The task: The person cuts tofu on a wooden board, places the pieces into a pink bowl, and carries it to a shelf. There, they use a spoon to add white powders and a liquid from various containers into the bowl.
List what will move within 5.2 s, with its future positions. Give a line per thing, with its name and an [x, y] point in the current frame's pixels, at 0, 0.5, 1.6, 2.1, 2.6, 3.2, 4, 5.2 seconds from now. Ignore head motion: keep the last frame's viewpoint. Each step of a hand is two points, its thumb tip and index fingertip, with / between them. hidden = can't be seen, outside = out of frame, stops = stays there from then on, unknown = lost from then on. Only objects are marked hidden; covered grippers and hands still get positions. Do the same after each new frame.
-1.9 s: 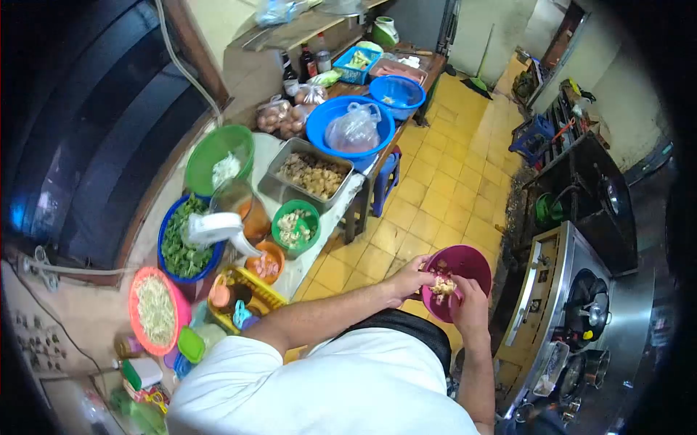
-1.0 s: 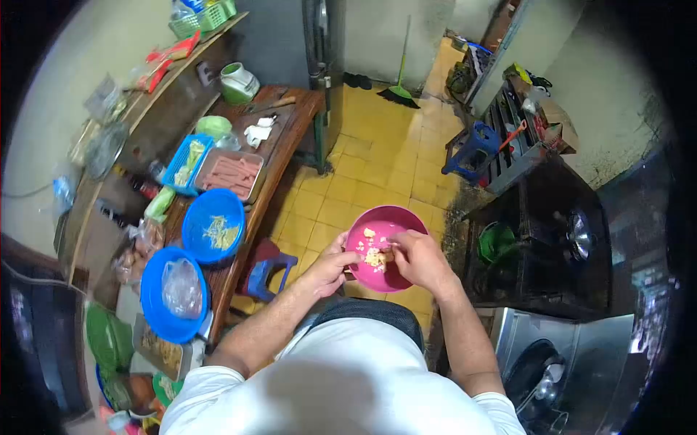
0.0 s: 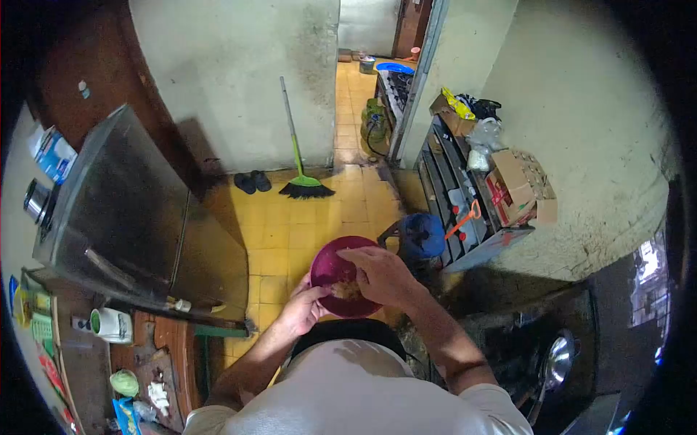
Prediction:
pink plastic bowl: [347, 277] [369, 125] [367, 57] [347, 43] [319, 58] [309, 69] [298, 51] [279, 41]
left hand: [328, 292]/[332, 271] [354, 136]/[357, 132] [361, 61]/[360, 62] [344, 45]/[335, 45] [322, 58]/[317, 62] [313, 68]/[307, 74] [306, 49]/[301, 55] [284, 34]/[283, 43]
right hand: [355, 270]/[349, 262] [371, 123]/[370, 116] [379, 60]/[376, 57] [375, 77]/[375, 80] [368, 80]/[369, 82] [369, 76]/[370, 78] [313, 64]/[314, 65] [223, 60]/[223, 63]

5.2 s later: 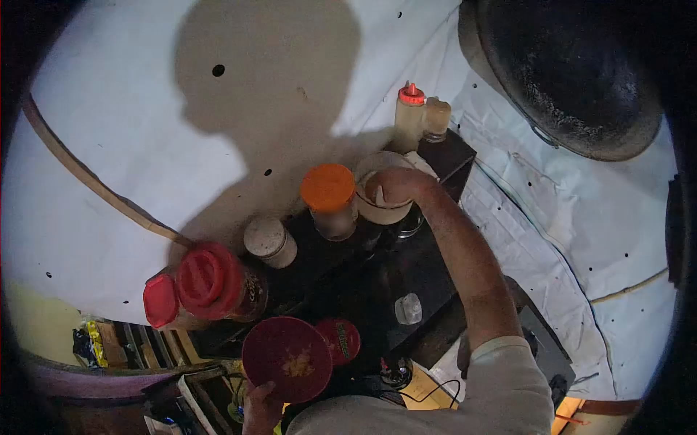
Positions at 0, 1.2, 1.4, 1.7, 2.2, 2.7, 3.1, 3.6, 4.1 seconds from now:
pink plastic bowl: [288, 359] [316, 341] [320, 331] [329, 313] [337, 296] [342, 298] [338, 304] [337, 306] [329, 304]
metal spoon: hidden [378, 181] [387, 178] [391, 185] [395, 189] [373, 261] [359, 295] [387, 180] [375, 182]
left hand: [275, 386]/[268, 354] [296, 366]/[285, 337] [302, 359]/[290, 325] [310, 341]/[299, 312] [320, 327]/[305, 294] [325, 331]/[310, 296] [322, 335]/[309, 301] [322, 339]/[311, 304] [313, 335]/[304, 306]
right hand: [381, 192]/[375, 192] [383, 167]/[383, 169] [394, 167]/[393, 170] [400, 175]/[398, 181] [417, 175]/[411, 178] [397, 245]/[389, 250] [382, 295]/[370, 290] [397, 169]/[398, 167] [383, 168]/[384, 172]

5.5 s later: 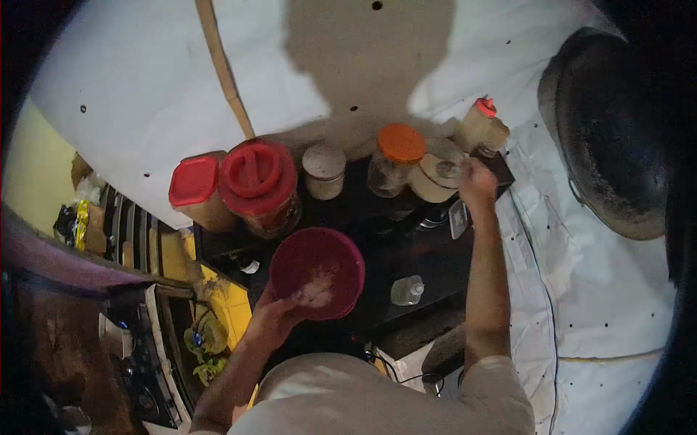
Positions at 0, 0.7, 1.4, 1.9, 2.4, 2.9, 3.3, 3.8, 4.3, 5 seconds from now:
pink plastic bowl: [317, 273] [330, 265] [360, 243] [277, 293] [284, 301] [266, 311] stops
metal spoon: [451, 170] [446, 166] [406, 226] [431, 198] [449, 176] stops
small clear jar of white powder: [325, 175] [325, 175] [325, 175] [325, 175] [335, 184] [314, 295] [283, 308] [293, 321] [260, 341] [244, 350]
round silver jar lid: [323, 161] [323, 161] [323, 161] [323, 161] [338, 166] [327, 284] [286, 306] [306, 247] [343, 201] [343, 201]
small green plastic spoon: hidden hidden hidden hidden hidden hidden hidden [282, 317] [250, 340] [238, 351]
left hand: [297, 298]/[294, 269] [308, 290]/[306, 260] [329, 268]/[330, 241] [258, 319]/[254, 292] [272, 323]/[264, 304] [263, 320]/[241, 298] [306, 327]/[274, 286] [300, 353]/[278, 301] [264, 361]/[242, 326] [247, 368]/[226, 335]
right hand: [464, 165]/[465, 161] [463, 165]/[457, 165] [425, 232]/[424, 224] [413, 174]/[417, 156] [319, 193]/[334, 157] [313, 303]/[307, 260] [276, 329]/[268, 281] [309, 274]/[290, 228] [256, 340]/[244, 330] [254, 351]/[254, 346]

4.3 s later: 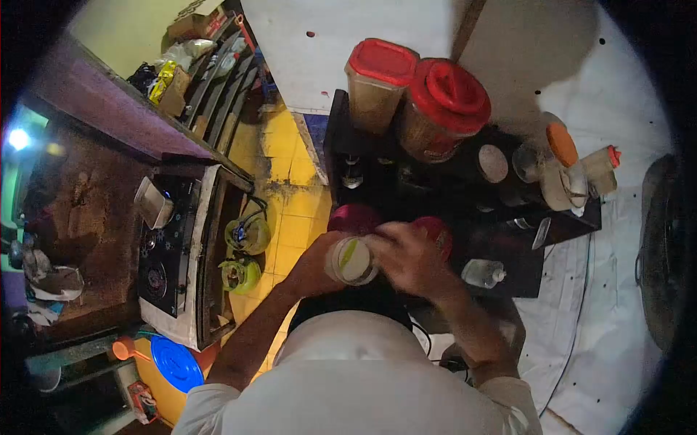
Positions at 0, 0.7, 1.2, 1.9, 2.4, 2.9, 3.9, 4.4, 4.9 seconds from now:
small clear jar of white powder: [352, 261] [320, 263] [325, 262] [327, 257] [313, 253] [326, 260] [363, 247] [432, 215] [454, 225]
round silver jar lid: [492, 163] [492, 163] [492, 163] [492, 163] [492, 163] [492, 163] [492, 163] [490, 165] [479, 217]
small green plastic spoon: [347, 256] [325, 263] [336, 272] [345, 263] [376, 243] [331, 267] [373, 251] [449, 212] [466, 219]
left hand: [351, 284]/[346, 237] [318, 285]/[312, 240] [325, 280]/[317, 239] [325, 276]/[318, 235] [313, 270]/[300, 235] [325, 278]/[317, 238] [370, 274]/[361, 224] [440, 248]/[428, 185] [460, 257]/[465, 199]
right hand: [380, 258]/[374, 241] [344, 269]/[348, 263] [348, 272]/[351, 270] [359, 263]/[361, 264] [391, 253]/[394, 252] [345, 270]/[348, 265] [396, 247]/[398, 236] [482, 170]/[493, 147] [466, 239]/[474, 199]

